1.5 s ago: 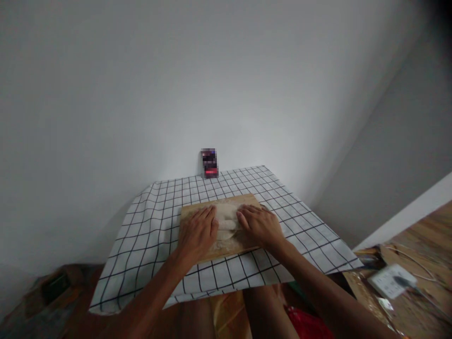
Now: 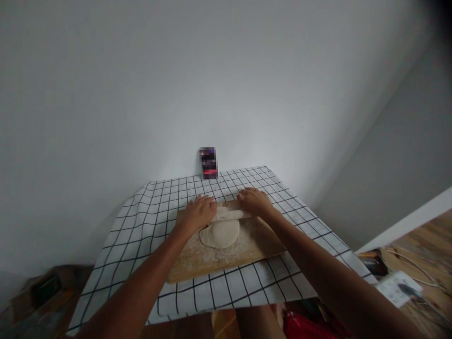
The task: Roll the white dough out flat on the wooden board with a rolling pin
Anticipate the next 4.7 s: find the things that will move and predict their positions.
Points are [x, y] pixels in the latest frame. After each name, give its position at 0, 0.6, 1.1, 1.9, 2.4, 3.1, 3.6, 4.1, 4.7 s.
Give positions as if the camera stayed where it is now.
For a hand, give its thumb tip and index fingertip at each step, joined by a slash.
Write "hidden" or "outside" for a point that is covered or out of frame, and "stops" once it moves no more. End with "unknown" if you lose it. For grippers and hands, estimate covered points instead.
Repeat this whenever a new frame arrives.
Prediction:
wooden rolling pin: [227, 216] [232, 228] [228, 223] [228, 224] [229, 227] [228, 225] [230, 227] [225, 219] [230, 226]
right hand: [240, 195]/[240, 199] [244, 213]/[244, 215] [230, 201]/[230, 204] [237, 205]/[231, 201] [239, 207]/[232, 203] [240, 209]/[234, 204] [242, 210]/[235, 206] [231, 199]/[228, 199] [242, 210]/[236, 207]

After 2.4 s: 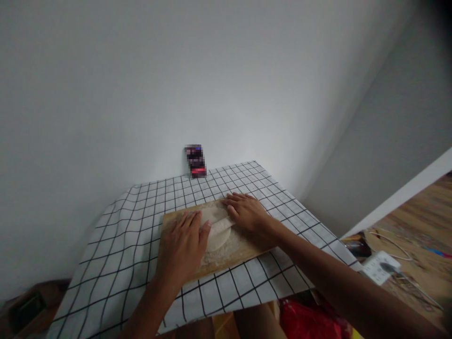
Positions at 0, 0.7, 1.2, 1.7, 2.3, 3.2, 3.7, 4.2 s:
wooden rolling pin: [218, 228] [218, 226] [219, 228] [215, 220] [220, 227] [215, 216] [220, 226] [219, 220]
left hand: [208, 223]/[202, 214] [206, 221]/[203, 213] [208, 224]/[205, 212] [201, 209]/[201, 209] [210, 223]/[207, 213] [198, 210]/[199, 207] [208, 226]/[206, 213] [206, 213]/[204, 205]
right hand: [228, 206]/[221, 203] [230, 208]/[223, 203] [231, 209]/[225, 205] [220, 198]/[217, 198] [231, 210]/[225, 206] unknown

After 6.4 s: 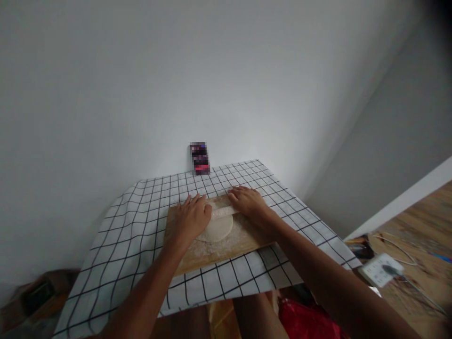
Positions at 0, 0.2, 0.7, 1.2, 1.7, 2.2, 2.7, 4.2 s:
wooden rolling pin: [220, 213] [221, 214] [223, 223] [243, 188] [245, 187] [245, 188] [246, 190] [250, 188]
left hand: [205, 205]/[206, 198] [206, 207]/[207, 200] [208, 217]/[210, 206] [194, 224]/[198, 219] [211, 242]/[215, 225] [213, 234]/[215, 220] [201, 239]/[200, 223] [195, 242]/[199, 225]
right hand: [230, 193]/[229, 197] [232, 196]/[229, 197] [234, 221]/[232, 211] [251, 208]/[251, 204] [256, 206]/[251, 206] [256, 206]/[250, 206] [256, 206]/[251, 207] [252, 208]/[258, 216]

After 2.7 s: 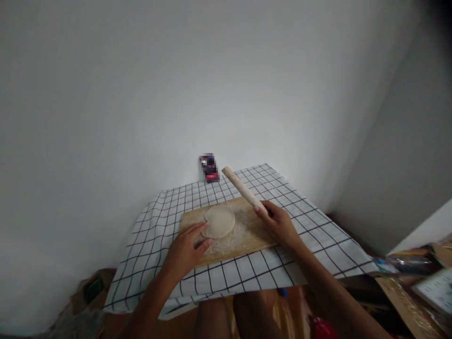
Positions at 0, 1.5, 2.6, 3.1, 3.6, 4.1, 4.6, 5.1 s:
wooden rolling pin: [246, 193] [250, 191] [225, 222] [224, 225] [224, 227] [222, 230] [219, 238] [221, 240]
left hand: [209, 239]/[208, 225] [204, 242]/[208, 227] [231, 196]/[233, 201] [225, 200]/[232, 201] [217, 206]/[224, 200] [210, 214]/[217, 203] [204, 228]/[208, 213] [205, 224]/[211, 214]
right hand: [255, 207]/[253, 210] [251, 209]/[260, 218] [233, 230]/[243, 244] [231, 231]/[241, 245] [226, 229]/[241, 237] [228, 231]/[235, 234] [228, 242]/[236, 245] [230, 245]/[233, 242]

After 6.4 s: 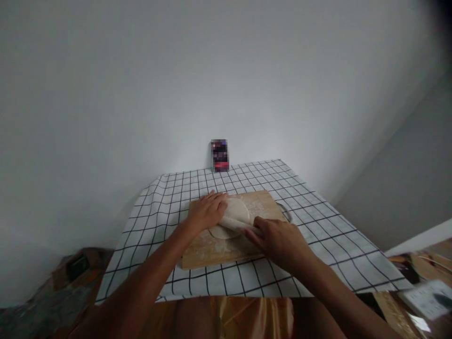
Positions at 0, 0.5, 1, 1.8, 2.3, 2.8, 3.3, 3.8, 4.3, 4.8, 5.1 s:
wooden rolling pin: [234, 224] [241, 210] [238, 215] [235, 222] [238, 222] [239, 226] [239, 230] [237, 219] [240, 232] [235, 214] [240, 225]
left hand: [224, 202]/[227, 196] [227, 187]/[230, 187] [230, 190]/[234, 193] [219, 207]/[224, 201] [218, 212]/[221, 201] [220, 213]/[221, 202] [220, 216]/[221, 202] [219, 205]/[219, 198] [225, 221]/[224, 206] [221, 199]/[217, 194] [229, 216]/[223, 203]
right hand: [245, 228]/[256, 234] [250, 196]/[265, 215] [251, 208]/[265, 230] [248, 207]/[261, 225] [249, 204]/[244, 204] [253, 211]/[247, 208] [255, 218]/[249, 214] [246, 197]/[244, 197] [256, 219]/[249, 212] [236, 191]/[237, 197] [248, 207]/[243, 201]

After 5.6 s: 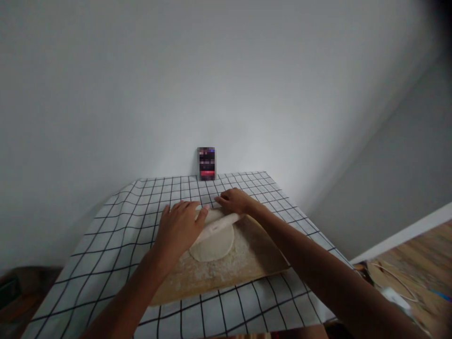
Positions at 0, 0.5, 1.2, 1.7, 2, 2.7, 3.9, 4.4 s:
wooden rolling pin: [217, 225] [222, 231] [220, 227] [213, 219] [215, 220] [219, 226] [218, 240] [219, 254]
left hand: [206, 208]/[200, 208] [208, 221]/[204, 213] [207, 217]/[202, 220] [197, 203]/[196, 210] [198, 205]/[196, 214] [205, 219]/[204, 217] [203, 227]/[202, 214] [204, 242]/[205, 224]
right hand: [215, 198]/[223, 206] [228, 208]/[227, 212] [224, 199]/[229, 208] [215, 196]/[223, 202] [218, 198]/[224, 203] [225, 204]/[228, 210] [233, 222]/[231, 223] [233, 254]/[231, 240]

